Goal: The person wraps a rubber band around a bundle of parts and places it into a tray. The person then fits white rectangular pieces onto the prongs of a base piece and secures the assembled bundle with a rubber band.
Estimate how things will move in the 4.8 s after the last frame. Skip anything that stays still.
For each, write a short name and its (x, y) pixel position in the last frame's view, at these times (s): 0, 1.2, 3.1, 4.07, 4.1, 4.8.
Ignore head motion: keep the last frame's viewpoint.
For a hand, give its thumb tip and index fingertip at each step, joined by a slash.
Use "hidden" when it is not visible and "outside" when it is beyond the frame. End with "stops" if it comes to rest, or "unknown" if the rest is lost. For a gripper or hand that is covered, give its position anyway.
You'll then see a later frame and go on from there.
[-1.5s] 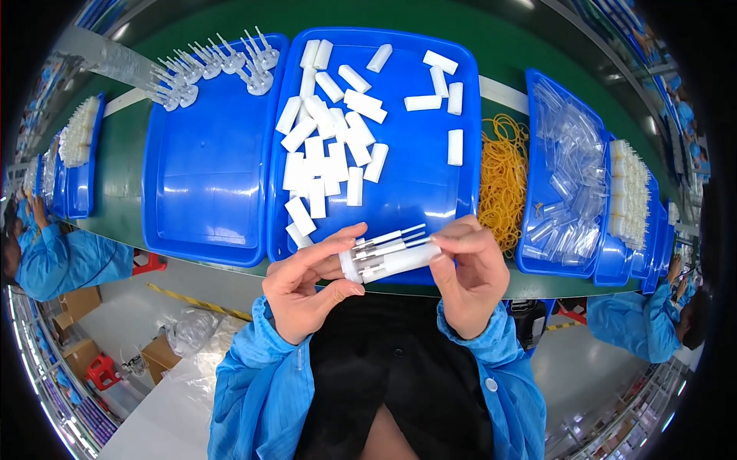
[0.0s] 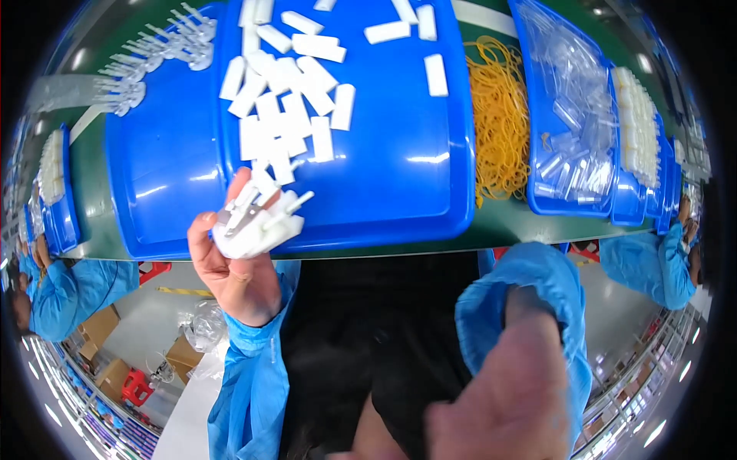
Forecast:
white pronged base assembly: (256, 225) (291, 204) (353, 208) (315, 187) (310, 187) (308, 195)
white rectangular piece: (274, 233) (296, 221) hidden hidden hidden hidden
white rectangular piece: (435, 75) (435, 69) (418, 197) (319, 202) (313, 202) (307, 210)
white rectangular piece: (322, 138) (322, 138) (322, 138) (322, 138) (322, 138) (370, 157)
left hand: (237, 262)/(204, 198) (253, 232)/(251, 201) (338, 241)/(323, 191) (293, 212)/(285, 174) (284, 210)/(276, 174) (284, 224)/(275, 179)
right hand: outside (437, 89)/(456, 80) (442, 188)/(437, 173) (378, 170)/(380, 134) (376, 160)/(375, 119) (367, 187)/(364, 172)

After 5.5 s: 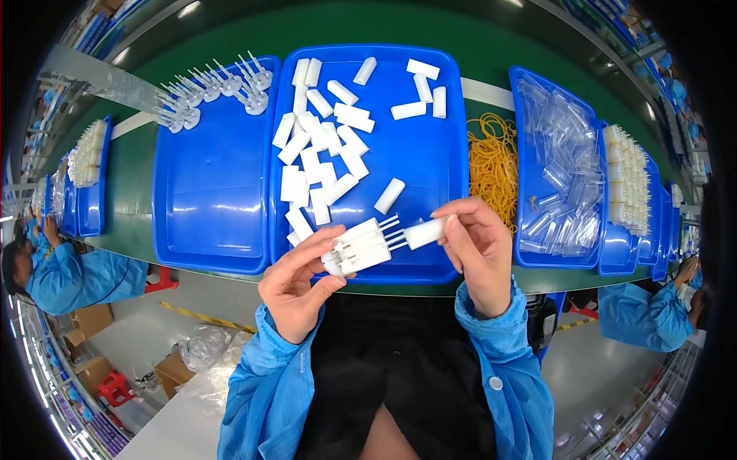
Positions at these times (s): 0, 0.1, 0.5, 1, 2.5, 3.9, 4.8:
white pronged base assembly: (355, 250) (357, 250) (367, 249) (370, 253) (353, 242) (373, 245) (379, 249)
white rectangular piece: (425, 232) (425, 231) (411, 239) (403, 249) (359, 253) hidden hidden
white rectangular piece: (389, 195) (389, 195) (389, 195) (389, 195) (437, 228) (420, 241) (388, 259)
left hand: (344, 278)/(332, 241) (346, 280)/(334, 241) (354, 278)/(344, 241) (365, 286)/(355, 249) (336, 273)/(332, 236) (364, 275)/(354, 241) (371, 281)/(361, 247)
right hand: (448, 227)/(439, 217) (449, 224)/(440, 214) (434, 231)/(426, 226) (421, 247)/(423, 234) (452, 227)/(449, 205) (438, 232)/(439, 225) (410, 253)/(418, 245)

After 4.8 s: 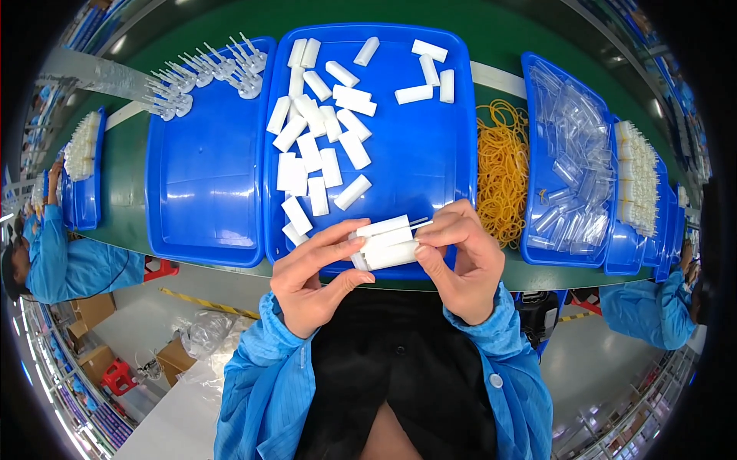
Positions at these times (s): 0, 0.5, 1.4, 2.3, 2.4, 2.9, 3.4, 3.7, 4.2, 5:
white pronged base assembly: (382, 245) (378, 246) (378, 241) (375, 243) (378, 244) (365, 247) (359, 248) (352, 246) (358, 250) (382, 245)
clear plastic sleeve: hidden hidden (564, 217) (451, 245) (439, 247) (417, 251) (404, 262) (400, 257) (407, 262) (407, 258)
left hand: (372, 278)/(363, 243) (361, 279)/(350, 239) (345, 260)/(347, 216) (354, 265)/(352, 237) (356, 266)/(354, 237) (385, 282)/(380, 248) (377, 279)/(378, 259) (376, 272)/(374, 256) (372, 275)/(375, 258) (366, 275)/(357, 234)
right hand: (415, 249)/(424, 242) (448, 239)/(458, 225) (555, 219)/(561, 206) (465, 244)/(462, 231) (454, 247)/(451, 234) (425, 251)/(421, 240) (419, 259)/(417, 248) (413, 262)/(412, 252) (416, 261)/(418, 250) (425, 261)/(423, 250)

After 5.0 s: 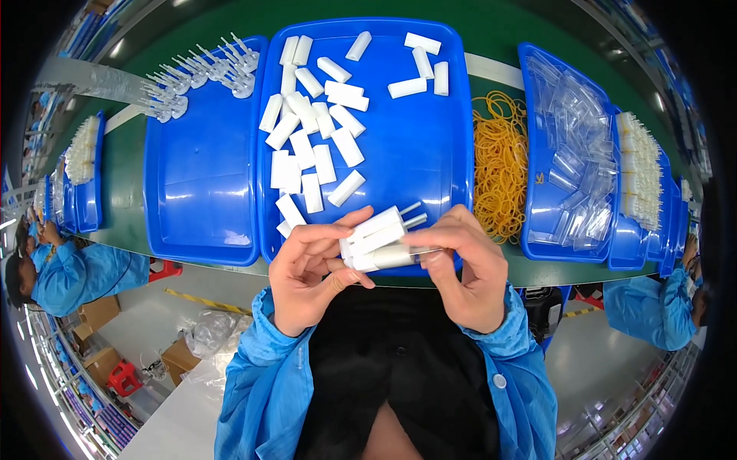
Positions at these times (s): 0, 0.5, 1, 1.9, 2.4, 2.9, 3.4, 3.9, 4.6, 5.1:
white pronged base assembly: (375, 242) (378, 251) (376, 260) (359, 249) (372, 245) (368, 249) (356, 250) (346, 246) (357, 244) (360, 261)
clear plastic sleeve: (401, 255) (408, 257) (399, 270) (363, 266) (378, 261) hidden hidden hidden hidden hidden
clear plastic sleeve: hidden hidden hidden hidden (572, 198) (447, 248) (411, 251) (385, 265) (402, 252) (416, 272)
left hand: (360, 272)/(350, 231) (359, 279)/(353, 237) (359, 290)/(353, 254) (334, 275)/(331, 223) (343, 258)/(345, 215) (352, 279)/(348, 241) (360, 282)/(352, 251) (368, 277)/(362, 262) (353, 273)/(341, 227) (345, 292)/(339, 236)
right hand: (419, 258)/(417, 246) (431, 261)/(437, 240) (418, 292)/(425, 261) (554, 195)/(565, 186) (574, 191)/(571, 182) (460, 248)/(456, 233) (414, 255)/(415, 241) (401, 267)/(400, 252) (418, 254)/(414, 233) (441, 273)/(443, 252)

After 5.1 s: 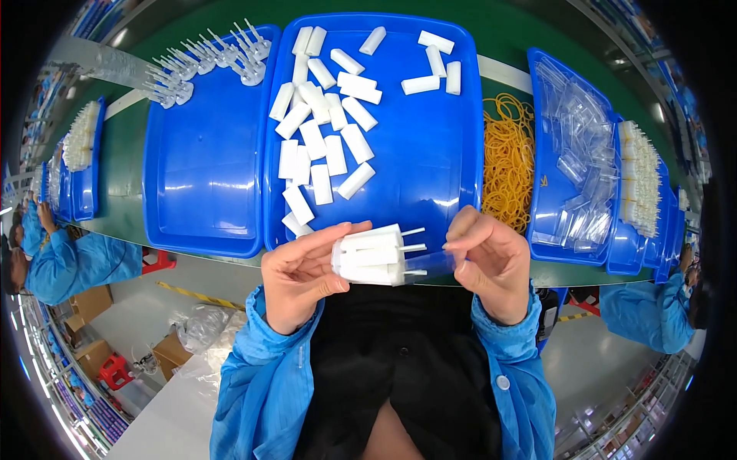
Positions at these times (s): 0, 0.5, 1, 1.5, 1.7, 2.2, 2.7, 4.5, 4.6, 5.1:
white pronged base assembly: (368, 255) (384, 265) (389, 264) (384, 280) (387, 284) (382, 271) (405, 257) (359, 246) (357, 248) (351, 248)
clear plastic sleeve: (426, 267) (405, 276) (409, 276) (404, 286) (406, 288) (405, 278) (424, 274) hidden hidden hidden
left hand: (352, 287)/(347, 229) (368, 299)/(366, 242) (372, 299)/(370, 238) (364, 309)/(369, 255) (367, 313)/(372, 259) (358, 295)/(359, 241) (380, 282)/(382, 228) (366, 282)/(360, 247) (370, 281)/(364, 252) (372, 275)/(367, 260)
right hand: (451, 268)/(453, 247) (424, 295)/(441, 273) (420, 292)/(433, 269) (416, 299)/(425, 280) (417, 296)/(428, 284) (416, 288)/(423, 275) (442, 281)/(448, 259) (425, 255)/(421, 242) (423, 255)/(421, 243) (419, 265)/(410, 250)

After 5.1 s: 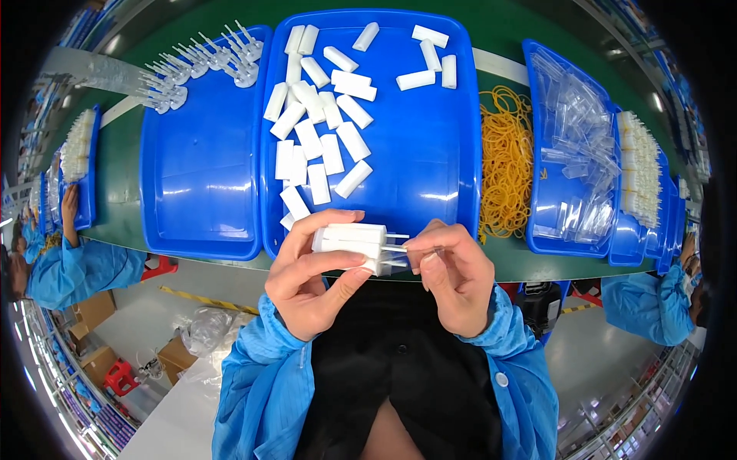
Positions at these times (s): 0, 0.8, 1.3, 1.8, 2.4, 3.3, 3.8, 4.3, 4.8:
white pronged base assembly: (350, 247) (367, 248) (383, 252) (380, 264) (389, 268) (394, 268) (390, 267) (409, 281) (408, 280)
clear plastic sleeve: (405, 259) (426, 253) (410, 262) (409, 266) (410, 274) (410, 275) (403, 283) (421, 292) (420, 292)
left hand: (372, 274)/(366, 259) (358, 283)/(350, 230) (373, 289)/(367, 230) (367, 299)/(364, 233) (374, 302)/(374, 238) (382, 304)/(381, 240) (367, 305)/(369, 232) (383, 320)/(393, 249) (381, 321)/(391, 253)
right hand: (420, 263)/(410, 247) (435, 257)/(449, 237) (423, 271)/(434, 249) (435, 265)/(441, 244) (422, 288)/(438, 268) (423, 277)/(441, 268) (514, 284)/(507, 271) (480, 404)/(472, 361) (489, 399)/(477, 359)

